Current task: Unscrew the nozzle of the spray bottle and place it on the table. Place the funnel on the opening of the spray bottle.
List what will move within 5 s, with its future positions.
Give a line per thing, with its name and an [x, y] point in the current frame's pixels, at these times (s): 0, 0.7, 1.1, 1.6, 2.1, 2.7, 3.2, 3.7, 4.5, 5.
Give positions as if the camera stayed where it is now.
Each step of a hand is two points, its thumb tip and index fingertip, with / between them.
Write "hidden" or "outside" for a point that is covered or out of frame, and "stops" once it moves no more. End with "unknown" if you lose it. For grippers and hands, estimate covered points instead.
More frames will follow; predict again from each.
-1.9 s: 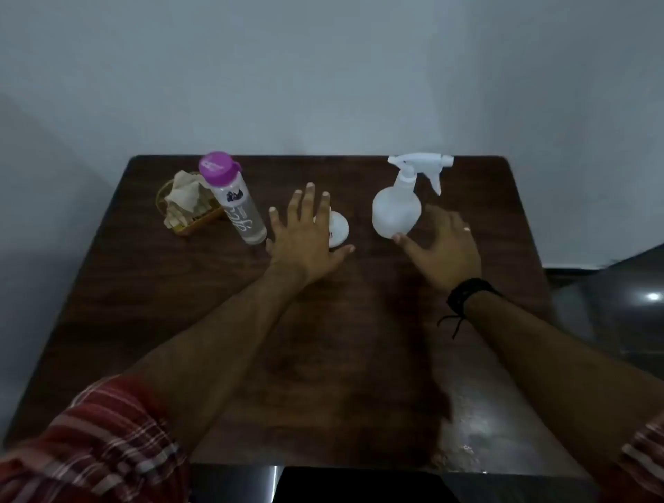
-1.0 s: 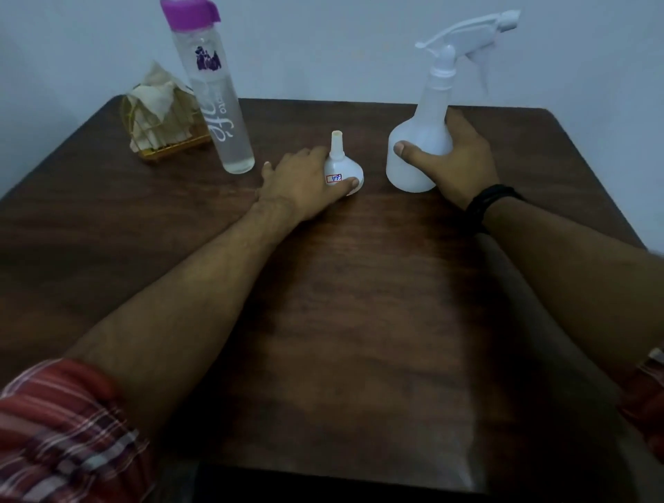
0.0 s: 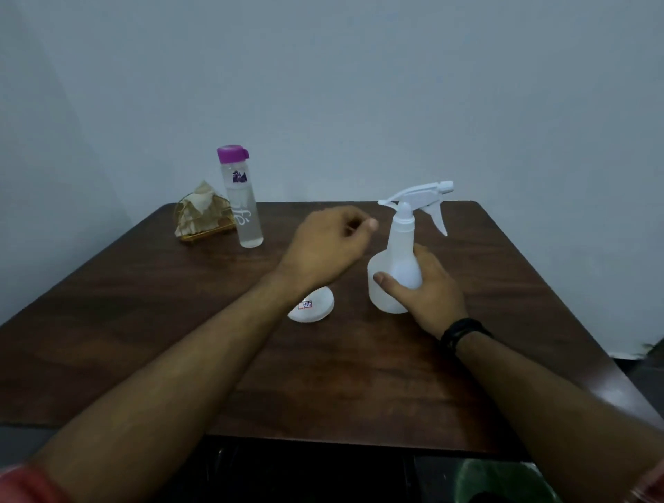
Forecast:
white trigger spray nozzle with tube: [417, 198] [413, 197] [415, 195] [393, 136] [323, 77] [348, 259] [350, 291] stops
white plastic funnel: [311, 304] [311, 304] [311, 304] [311, 304] [311, 304] [311, 304] [311, 304] [285, 310] [414, 169] [419, 196]
left hand: [373, 221]/[374, 229] [430, 224]/[420, 223] [407, 224]/[392, 204] [394, 172]/[386, 160] [330, 113]/[325, 85] [316, 259]/[345, 244] [329, 252]/[335, 244] [288, 330]/[311, 292] [418, 175]/[384, 165] [425, 209]/[394, 196]

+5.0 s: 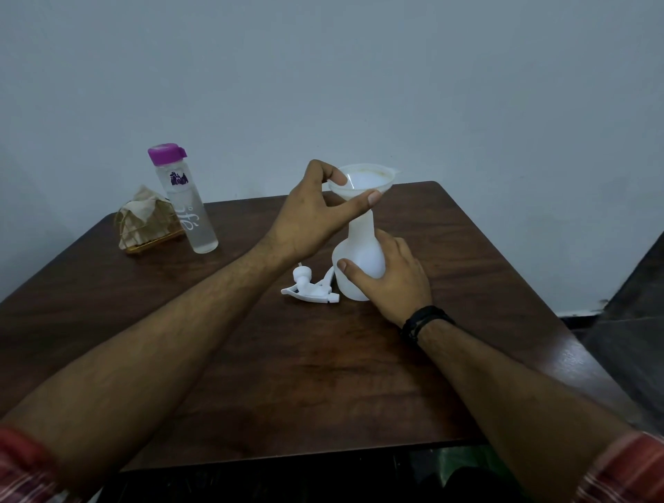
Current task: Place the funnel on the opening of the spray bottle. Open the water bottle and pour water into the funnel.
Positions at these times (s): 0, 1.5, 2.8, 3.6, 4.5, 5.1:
clear printed water bottle: [189, 208] [189, 208] [240, 251] [244, 254] [244, 252] [240, 244]
purple bottle cap: [166, 154] [166, 154] [232, 180] [230, 186] [227, 182] [165, 208]
left hand: [373, 196]/[343, 184] [258, 224]/[211, 186] [244, 239]/[232, 218] [218, 192]/[256, 184] [222, 206]/[251, 168] [182, 199]/[152, 204]
right hand: [343, 259]/[371, 229] [302, 300]/[308, 272] [208, 262]/[234, 204] [220, 258]/[241, 225] [220, 257]/[243, 220] [216, 258]/[241, 228]

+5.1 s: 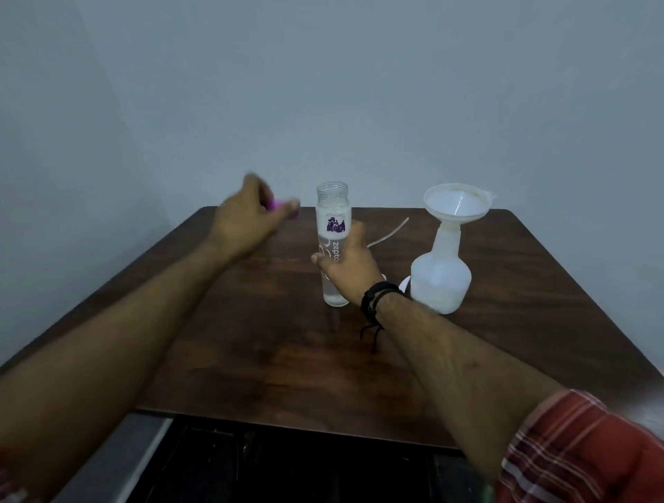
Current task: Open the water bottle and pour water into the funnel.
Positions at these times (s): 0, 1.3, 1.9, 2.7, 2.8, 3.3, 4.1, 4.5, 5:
clear printed water bottle: [334, 246] [531, 122] [562, 187] [585, 186] [585, 185] [588, 180] [590, 175] stops
purple bottle cap: [278, 207] [296, 293] stops
left hand: [298, 201]/[270, 202] [471, 229]/[415, 170] [466, 222]/[440, 181] [473, 219]/[440, 173] [472, 219]/[437, 174] [470, 216]/[436, 171] stops
right hand: [313, 255]/[339, 231] [496, 155]/[507, 78] [536, 210]/[510, 166] [559, 209]/[522, 166] [561, 208]/[522, 164] [559, 206]/[524, 162] [562, 203]/[530, 159] [572, 200]/[535, 158] [572, 201]/[530, 160]

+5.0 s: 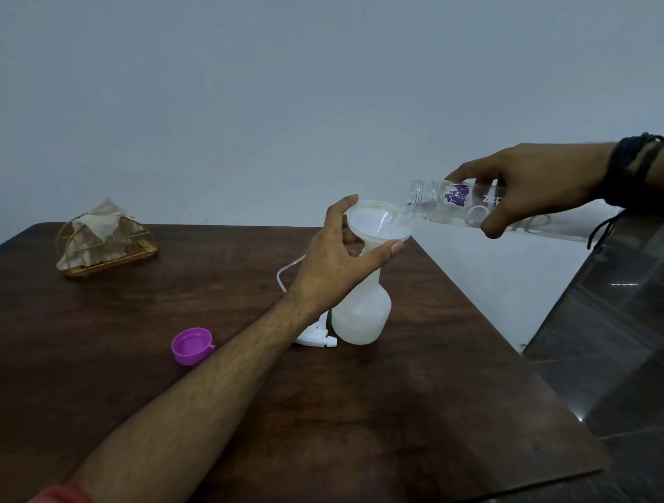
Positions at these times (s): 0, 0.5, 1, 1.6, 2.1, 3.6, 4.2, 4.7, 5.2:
clear printed water bottle: [501, 211] [504, 207] [479, 184] [466, 160] [468, 167] [470, 172] [473, 183] [478, 188] [488, 178]
left hand: [397, 244]/[356, 195] [399, 245]/[359, 195] [399, 245]/[358, 195] [400, 244]/[357, 194] [397, 246]/[355, 202] [395, 246]/[357, 203] [397, 248]/[356, 200] [401, 253]/[358, 198] [398, 240]/[340, 182]
right hand: [482, 233]/[443, 192] [482, 232]/[442, 189] [469, 215]/[422, 177] [465, 171]/[408, 163] [469, 174]/[409, 159] [464, 187]/[410, 151] [458, 199]/[413, 158] [459, 205]/[418, 160] [473, 194]/[447, 140]

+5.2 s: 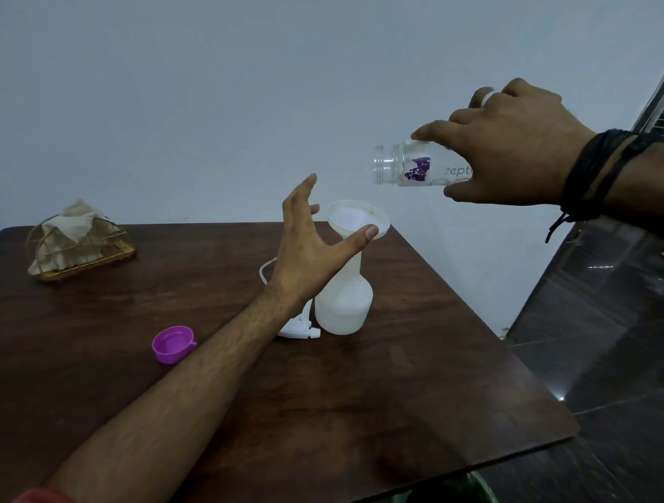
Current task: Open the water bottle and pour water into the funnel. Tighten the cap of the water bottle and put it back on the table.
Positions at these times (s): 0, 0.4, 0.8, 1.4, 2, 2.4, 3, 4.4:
clear printed water bottle: [456, 166] [409, 123] [212, 273] [182, 240] [184, 247] [188, 246] [186, 246] [226, 250]
purple bottle cap: [173, 344] [172, 348] [171, 352] [88, 201] hidden hidden [179, 184] [184, 185]
left hand: [374, 229]/[316, 175] [274, 160]/[232, 129] [201, 348]/[186, 317] [126, 214]/[108, 184] [202, 181]/[179, 167] [207, 177]/[169, 169] [166, 152]/[133, 161] [342, 267]/[327, 242]
right hand: [443, 182]/[416, 130] [382, 154]/[389, 58] [190, 292]/[221, 239] [165, 247]/[190, 216] [167, 246]/[195, 212] [170, 246]/[197, 211] [169, 249]/[190, 217] [357, 291]/[381, 279]

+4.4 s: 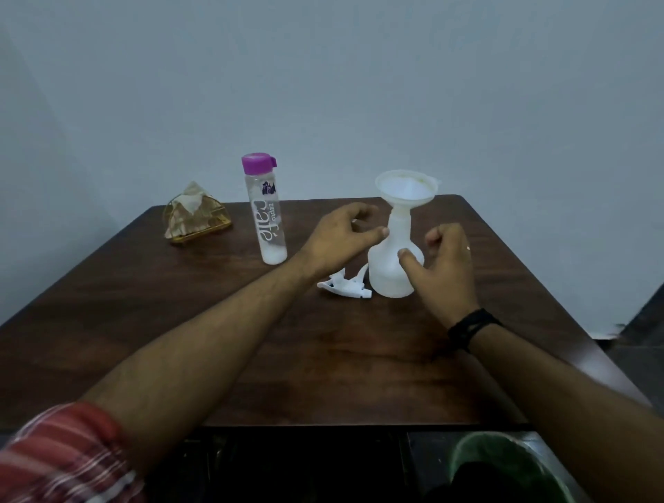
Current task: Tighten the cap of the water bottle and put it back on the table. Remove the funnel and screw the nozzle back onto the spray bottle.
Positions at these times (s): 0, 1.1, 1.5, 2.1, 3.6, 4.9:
white spray bottle body: [395, 260] [403, 249] [423, 242] [423, 242] [422, 243] [417, 242]
white trigger spray nozzle with tube: [344, 286] [344, 286] [344, 286] [344, 286] [340, 22] [376, 121]
white plastic funnel: [406, 189] [389, 117] [362, 221] [376, 236] stops
left hand: [387, 230]/[377, 209] [379, 136]/[375, 137] [355, 214]/[350, 200] [352, 228]/[345, 219] [367, 51]/[357, 45] [396, 143]/[384, 135]
right hand: [403, 254]/[427, 243] [386, 237]/[405, 222] [408, 230]/[428, 219] [407, 230]/[429, 216] [409, 172]/[413, 141] [406, 217]/[416, 205]

